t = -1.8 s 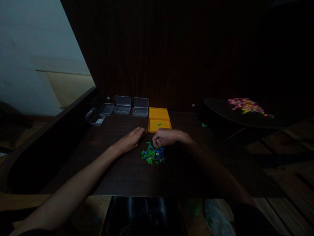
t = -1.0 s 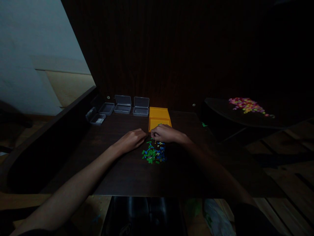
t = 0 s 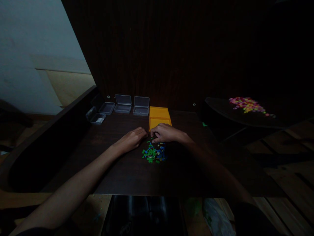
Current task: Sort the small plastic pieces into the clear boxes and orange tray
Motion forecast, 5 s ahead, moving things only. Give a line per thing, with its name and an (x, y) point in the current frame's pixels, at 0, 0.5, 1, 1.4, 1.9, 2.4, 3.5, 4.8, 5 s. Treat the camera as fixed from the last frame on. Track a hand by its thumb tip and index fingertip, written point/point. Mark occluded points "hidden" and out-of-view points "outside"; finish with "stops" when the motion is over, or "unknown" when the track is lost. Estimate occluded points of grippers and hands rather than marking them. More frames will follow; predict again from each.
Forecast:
small green plastic piece: hidden hidden hidden hidden (156, 133) (166, 124) hidden (166, 126) (166, 126)
right hand: (154, 143)/(153, 138) (155, 141)/(154, 140) (156, 141)/(153, 141) (156, 141)/(154, 141) (159, 138)/(157, 137) (168, 126)/(166, 125) (155, 144)/(153, 144) (149, 140)/(148, 136) (149, 140)/(149, 136)

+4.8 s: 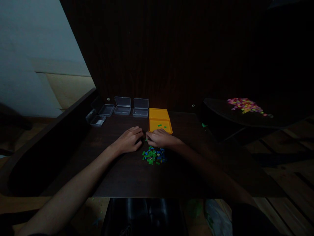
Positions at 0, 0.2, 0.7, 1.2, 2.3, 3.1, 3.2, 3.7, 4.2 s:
small green plastic piece: (147, 140) (148, 139) (166, 122) (166, 124) stops
left hand: (141, 141)/(142, 140) (141, 140)/(142, 140) (141, 140)/(145, 139) (141, 140)/(144, 139) (147, 148)/(149, 149) (148, 146)/(148, 148) (148, 146)/(148, 148) (148, 146)/(147, 148) (141, 138)/(142, 138)
right hand: (148, 141)/(148, 138) (149, 141)/(149, 137) (167, 123)/(166, 122) (168, 125)/(167, 123) (156, 146)/(154, 149) (154, 147)/(153, 148) stops

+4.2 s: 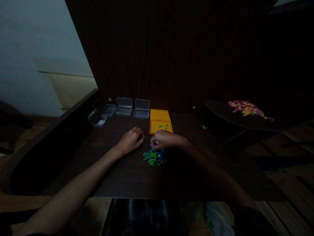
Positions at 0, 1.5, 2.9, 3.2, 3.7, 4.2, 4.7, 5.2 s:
right hand: (155, 148)/(154, 149) (155, 140)/(154, 140) (153, 142)/(152, 141) (151, 144)/(151, 141) stops

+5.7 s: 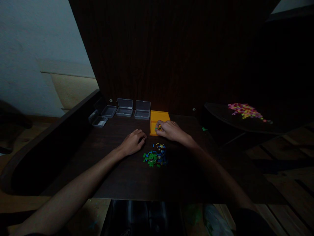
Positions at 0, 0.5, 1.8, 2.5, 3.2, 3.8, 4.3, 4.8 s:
left hand: (144, 139)/(146, 140) (144, 139)/(146, 141) (145, 141)/(148, 142) (142, 157)/(148, 155) (142, 156)/(146, 154) stops
right hand: (157, 131)/(157, 128) (164, 128)/(165, 127) (168, 127)/(163, 126) (157, 161)/(154, 157) (157, 160)/(152, 158) (157, 160)/(153, 158) (157, 161)/(154, 160) (155, 159)/(155, 159)

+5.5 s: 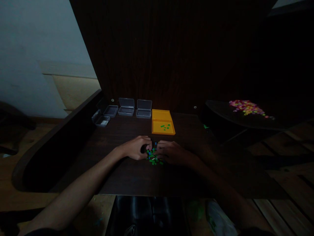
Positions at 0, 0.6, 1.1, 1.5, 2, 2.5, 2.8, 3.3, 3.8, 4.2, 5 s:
bunch of green plastic pieces: hidden hidden hidden (157, 147) (157, 142) (156, 139) (156, 139) (157, 140) (160, 136) (162, 130) (164, 127)
left hand: (145, 154)/(149, 152) (145, 154)/(150, 152) (146, 153)/(150, 152) (153, 150)/(154, 144) (156, 146)/(158, 143) (154, 141)/(157, 140) (155, 142)/(157, 139) (156, 143)/(159, 141) (160, 138)/(161, 136) (161, 132)/(160, 129) (158, 128)/(162, 124)
right hand: (158, 157)/(154, 157) (159, 157)/(156, 157) (160, 158)/(156, 156) (158, 147)/(157, 148) (157, 144)/(156, 141) (159, 140)/(157, 140) (159, 140)/(156, 139) (159, 141)/(157, 141) (161, 137)/(160, 137) (165, 133)/(163, 133) (168, 127)/(167, 128)

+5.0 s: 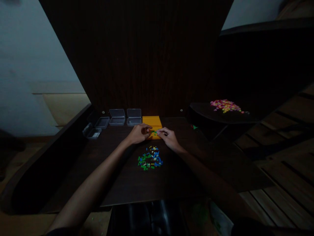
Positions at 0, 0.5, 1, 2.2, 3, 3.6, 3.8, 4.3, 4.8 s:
left hand: (149, 134)/(152, 130) (155, 134)/(154, 134) (145, 130)/(144, 131) (153, 136)/(153, 135) (146, 137)/(147, 137) (144, 140)/(146, 140) (144, 139)/(146, 139) (143, 140)/(146, 138) (136, 159)/(141, 156)
right hand: (157, 133)/(157, 133) (155, 134)/(156, 134) (159, 131)/(159, 131) (155, 135)/(154, 134) (155, 133)/(154, 132) (153, 130)/(151, 129) (154, 128)/(153, 128) (150, 149)/(149, 149) (147, 156)/(144, 155)

